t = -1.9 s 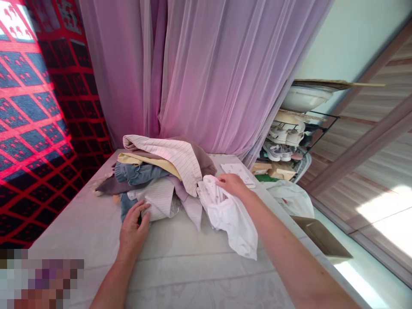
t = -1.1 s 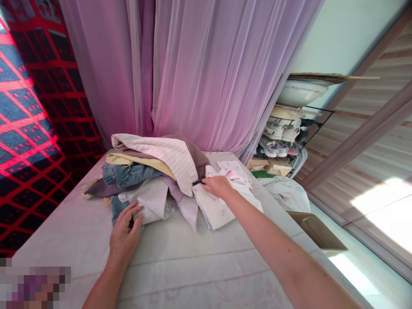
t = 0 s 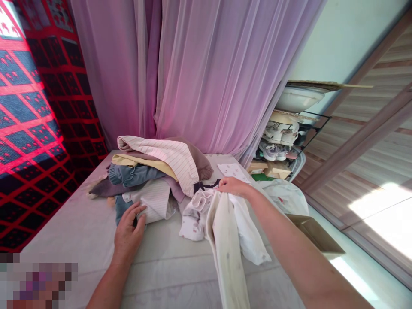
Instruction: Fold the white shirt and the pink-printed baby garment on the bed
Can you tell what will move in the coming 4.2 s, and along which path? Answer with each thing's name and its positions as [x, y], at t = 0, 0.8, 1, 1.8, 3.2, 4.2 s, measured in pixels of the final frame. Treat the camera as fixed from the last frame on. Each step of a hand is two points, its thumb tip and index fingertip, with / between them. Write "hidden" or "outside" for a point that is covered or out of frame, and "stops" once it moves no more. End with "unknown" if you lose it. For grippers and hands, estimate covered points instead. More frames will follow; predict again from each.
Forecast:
white shirt: [250, 230] [245, 230] [247, 231] [244, 161] [180, 163] [172, 158]
pink-printed baby garment: [196, 213] [206, 192] [223, 175] [220, 135] [150, 146] [150, 146]
cream patterned garment: [225, 249] [217, 252] [214, 222] [217, 180] [168, 162] [168, 162]
pile of mixed clothes: [153, 174] [153, 174] [153, 174] [153, 174] [145, 187] [158, 183]
left hand: [144, 214]/[145, 207] [144, 214]/[145, 207] [144, 214]/[144, 208] [144, 214]/[145, 208] [135, 213]/[135, 207] [153, 179]/[166, 176]
right hand: [216, 189]/[220, 189] [232, 176]/[230, 183] [239, 182]/[239, 184] [229, 142]/[229, 143] [168, 202]/[160, 201] [218, 211]/[211, 211]

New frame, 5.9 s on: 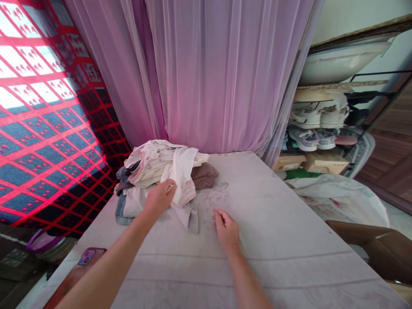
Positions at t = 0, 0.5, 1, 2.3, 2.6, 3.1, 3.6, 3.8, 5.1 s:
white shirt: [182, 170] [211, 221] [233, 233] [231, 250] [231, 248] [230, 242] [229, 241] [229, 243] [180, 269]
pile of mixed clothes: [162, 191] [162, 191] [162, 191] [162, 191] [162, 191] [159, 189] [157, 188] [156, 188] [151, 186]
left hand: [175, 188]/[175, 188] [200, 256]/[206, 251] [198, 275]/[201, 255] [156, 284]/[154, 261] [188, 244]/[186, 229] [185, 201]/[185, 189] [179, 197]/[181, 185] [196, 229]/[196, 220] [135, 240]/[141, 239]
right hand: [217, 213]/[212, 211] [221, 214]/[228, 201] [260, 257]/[266, 239] [257, 301]/[254, 302] [255, 296]/[256, 268] [250, 283]/[244, 265] [250, 282]/[244, 267] [251, 278]/[246, 273] [179, 203]/[180, 200]

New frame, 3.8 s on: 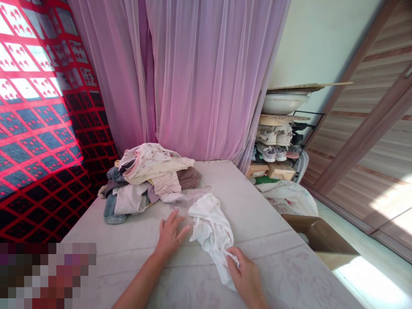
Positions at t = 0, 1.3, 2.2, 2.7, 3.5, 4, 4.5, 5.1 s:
white shirt: [212, 232] [170, 260] [172, 265] [175, 259] [183, 216] [181, 201] [175, 196] [113, 184]
left hand: [184, 225]/[184, 218] [130, 234]/[133, 236] [142, 237]/[140, 227] [145, 232]/[145, 230] [175, 258]/[176, 238] [127, 201]/[128, 198] [105, 162]/[108, 159] [22, 103]/[52, 110]
right hand: [229, 255]/[225, 254] [168, 204]/[168, 201] [182, 219]/[179, 216] [200, 208]/[195, 197] [188, 170]/[190, 171] [219, 154]/[220, 153] [231, 146]/[234, 144] [202, 144]/[207, 141]

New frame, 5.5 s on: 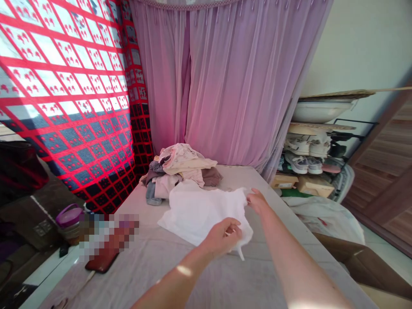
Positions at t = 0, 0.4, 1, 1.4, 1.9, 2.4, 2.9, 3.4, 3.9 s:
white shirt: [203, 213] [211, 219] [209, 224] [211, 234] [213, 240] [206, 237] [206, 232] stops
left hand: [241, 231]/[241, 228] [175, 216]/[174, 213] [161, 233]/[161, 231] [179, 219]/[178, 219] [197, 206]/[196, 198] [194, 204]/[194, 196] [179, 189]/[181, 187] [182, 188]/[184, 186] [180, 184]/[187, 182]
right hand: [243, 190]/[243, 186] [244, 222]/[246, 214] [255, 244]/[245, 226] [248, 224]/[249, 217] [202, 213]/[205, 204] [231, 214]/[236, 207] stops

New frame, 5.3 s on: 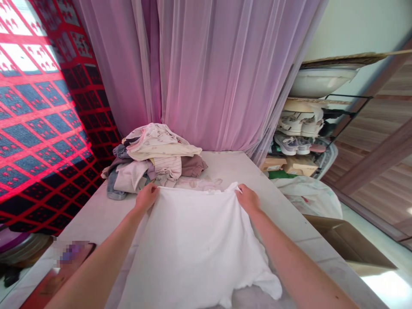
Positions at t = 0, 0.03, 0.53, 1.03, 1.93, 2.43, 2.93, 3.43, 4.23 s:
white shirt: [196, 240] [196, 239] [196, 238] [196, 233] [203, 238] [201, 246] [201, 243] [197, 249] [192, 253]
left hand: [157, 189]/[157, 191] [156, 188]/[156, 191] [157, 200]/[148, 190] [147, 267]/[140, 246] [148, 292]/[148, 264] [168, 285]/[176, 264] [190, 298]/[188, 259] [168, 279]/[165, 251] [151, 267]/[142, 244]
right hand: [236, 190]/[236, 190] [235, 189]/[236, 189] [238, 210]/[241, 204] [253, 249]/[253, 228] [264, 248]/[264, 226] [243, 251]/[234, 240] [220, 284]/[227, 300] [173, 206]/[168, 204] [175, 195]/[171, 195]

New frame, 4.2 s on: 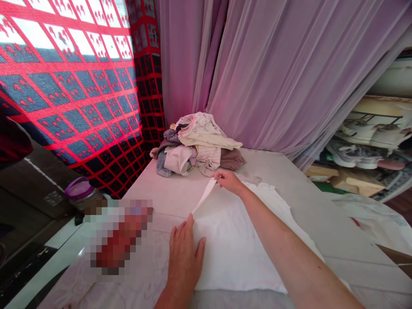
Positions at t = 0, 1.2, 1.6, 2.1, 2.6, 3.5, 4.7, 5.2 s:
white shirt: [237, 236] [239, 234] [239, 233] [235, 233] [231, 228] [230, 224] [243, 226] [239, 225]
left hand: [197, 238]/[191, 216] [208, 247]/[205, 225] [207, 246]/[204, 224] [206, 245]/[203, 224] [206, 244]/[202, 223] [208, 244]/[201, 221] [275, 272]/[274, 270] [272, 274]/[272, 273]
right hand: [217, 181]/[213, 180] [210, 194]/[211, 185] [214, 190]/[217, 182] [229, 192]/[232, 184] [243, 195]/[247, 188] [299, 227]/[300, 221] [332, 274]/[317, 265] [318, 276]/[297, 252]

